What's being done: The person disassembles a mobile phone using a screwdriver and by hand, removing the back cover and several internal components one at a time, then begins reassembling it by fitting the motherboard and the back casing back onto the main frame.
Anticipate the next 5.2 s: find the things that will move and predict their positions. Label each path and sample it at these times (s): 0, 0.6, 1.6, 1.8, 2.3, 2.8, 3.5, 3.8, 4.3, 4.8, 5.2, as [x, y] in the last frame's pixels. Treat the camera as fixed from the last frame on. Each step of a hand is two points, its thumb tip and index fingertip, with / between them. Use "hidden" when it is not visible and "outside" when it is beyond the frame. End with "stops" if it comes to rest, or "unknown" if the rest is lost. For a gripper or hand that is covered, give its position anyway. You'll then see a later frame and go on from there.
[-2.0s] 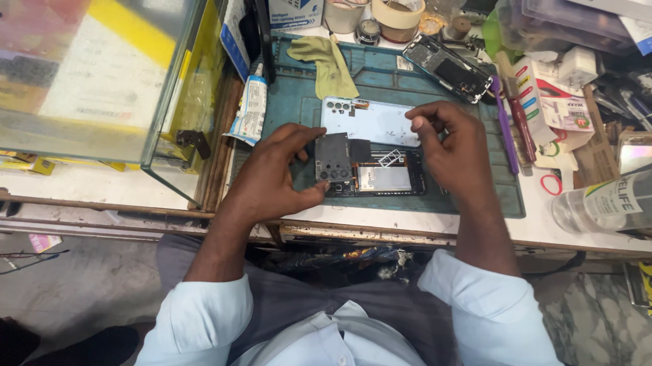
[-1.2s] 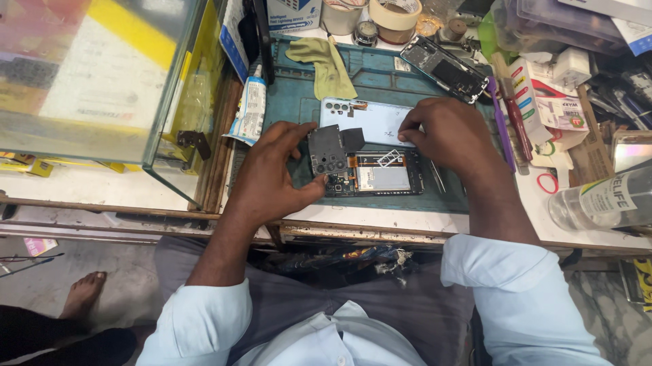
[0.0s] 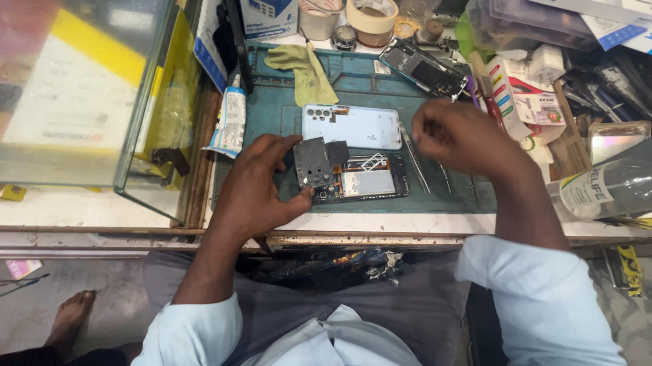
black motherboard cover plate: [315, 162] [314, 164] [316, 163] [316, 164] [317, 164] [317, 164] [316, 162] [313, 157] [313, 158] [309, 150] [309, 150]
small white SIM tray: [372, 162] [372, 162] [372, 162] [372, 162] [372, 162] [372, 162] [372, 162] [372, 162] [378, 151] [368, 149] [361, 148]
right hand: [419, 140]/[420, 133] [425, 151]/[425, 145] [392, 142]/[387, 134] [382, 137]/[381, 130] [377, 137]/[377, 132] [411, 129]/[416, 122] [428, 141]/[425, 137] [408, 145]/[403, 136] [386, 152]/[386, 147] [374, 146]/[377, 140] [360, 150]/[361, 144]

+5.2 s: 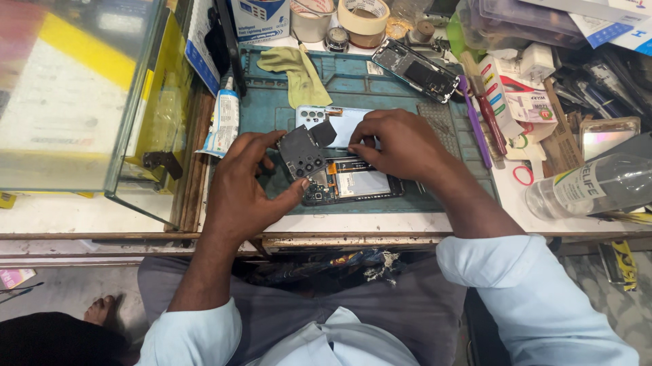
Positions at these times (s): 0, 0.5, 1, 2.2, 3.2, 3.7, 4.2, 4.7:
black motherboard cover plate: [304, 151] [304, 151] [301, 148] [273, 135] [289, 143] [315, 159] [323, 171] [295, 136]
light blue phone back cover: [344, 128] [343, 116] [346, 115] [358, 140] [349, 177] stops
left hand: [301, 187]/[283, 133] [302, 188]/[284, 135] [299, 184]/[282, 128] [278, 174]/[256, 116] [291, 179]/[267, 121] [311, 190]/[292, 135] [315, 201]/[303, 149] [301, 160]/[265, 121]
right hand: [355, 151]/[355, 145] [353, 148]/[357, 141] [364, 135]/[352, 90] [384, 147]/[382, 136] [371, 201]/[365, 171] [367, 204]/[359, 171] [350, 210]/[347, 145] [369, 206]/[355, 156]

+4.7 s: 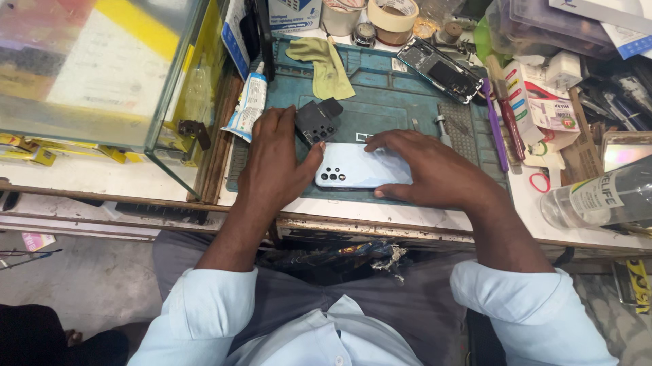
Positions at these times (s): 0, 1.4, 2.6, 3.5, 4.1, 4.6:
light blue phone back cover: [365, 166] [367, 160] [376, 157] [375, 164] stops
left hand: [319, 147]/[288, 107] [335, 183]/[336, 142] [338, 183]/[338, 139] [340, 187]/[341, 149] stops
right hand: [381, 198]/[372, 147] [376, 197]/[381, 187] [361, 202]/[359, 184] stops

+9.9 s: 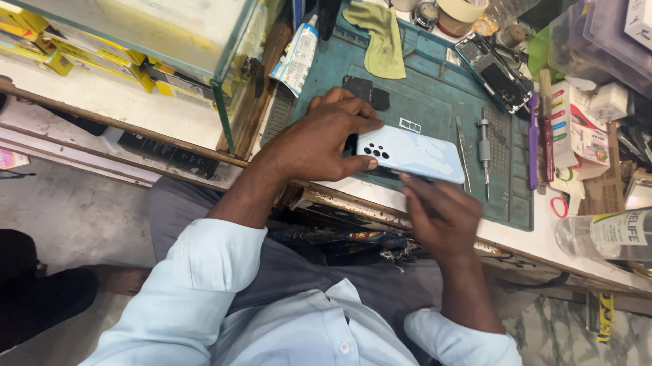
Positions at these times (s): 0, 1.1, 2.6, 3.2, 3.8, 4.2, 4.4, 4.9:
left hand: [371, 170]/[381, 129] [364, 208]/[369, 175] [368, 211]/[374, 167] [371, 210]/[367, 179] [366, 210]/[374, 164] [361, 210]/[369, 169] [358, 213]/[369, 171] [362, 209]/[372, 166]
right hand: [404, 188]/[406, 169] [406, 178]/[425, 146] [403, 178]/[434, 145] [403, 180]/[434, 146] [404, 175]/[433, 142] stops

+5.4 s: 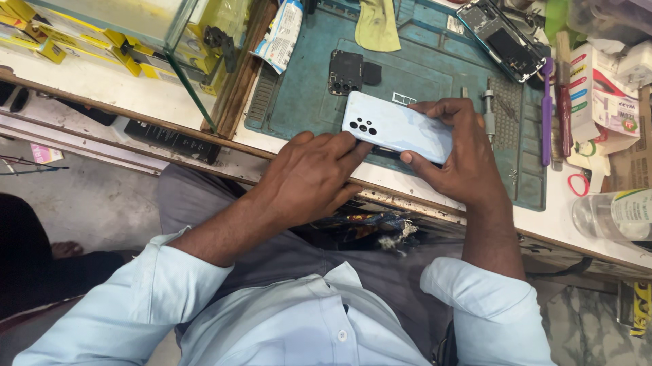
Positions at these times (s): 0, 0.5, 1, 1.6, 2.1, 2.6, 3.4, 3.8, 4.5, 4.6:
light blue phone back cover: [397, 127] [397, 128] [397, 126] [397, 127] [399, 130] [403, 131] [408, 129] [410, 129] stops
left hand: [356, 190]/[366, 143] [356, 188]/[367, 145] [358, 168]/[355, 158] [350, 148]/[367, 78] [363, 147]/[375, 105] [365, 145]/[376, 105] [371, 138]/[377, 105] [375, 138]/[379, 106] [381, 135]/[386, 106] [380, 135]/[385, 107]
right hand: [400, 155]/[436, 114] [400, 157]/[434, 115] [399, 155]/[433, 114] [402, 155]/[427, 119] [401, 158]/[418, 125] [382, 169]/[381, 148] [376, 168]/[379, 147] [380, 168]/[382, 146] [389, 170]/[393, 149] [391, 170]/[394, 150]

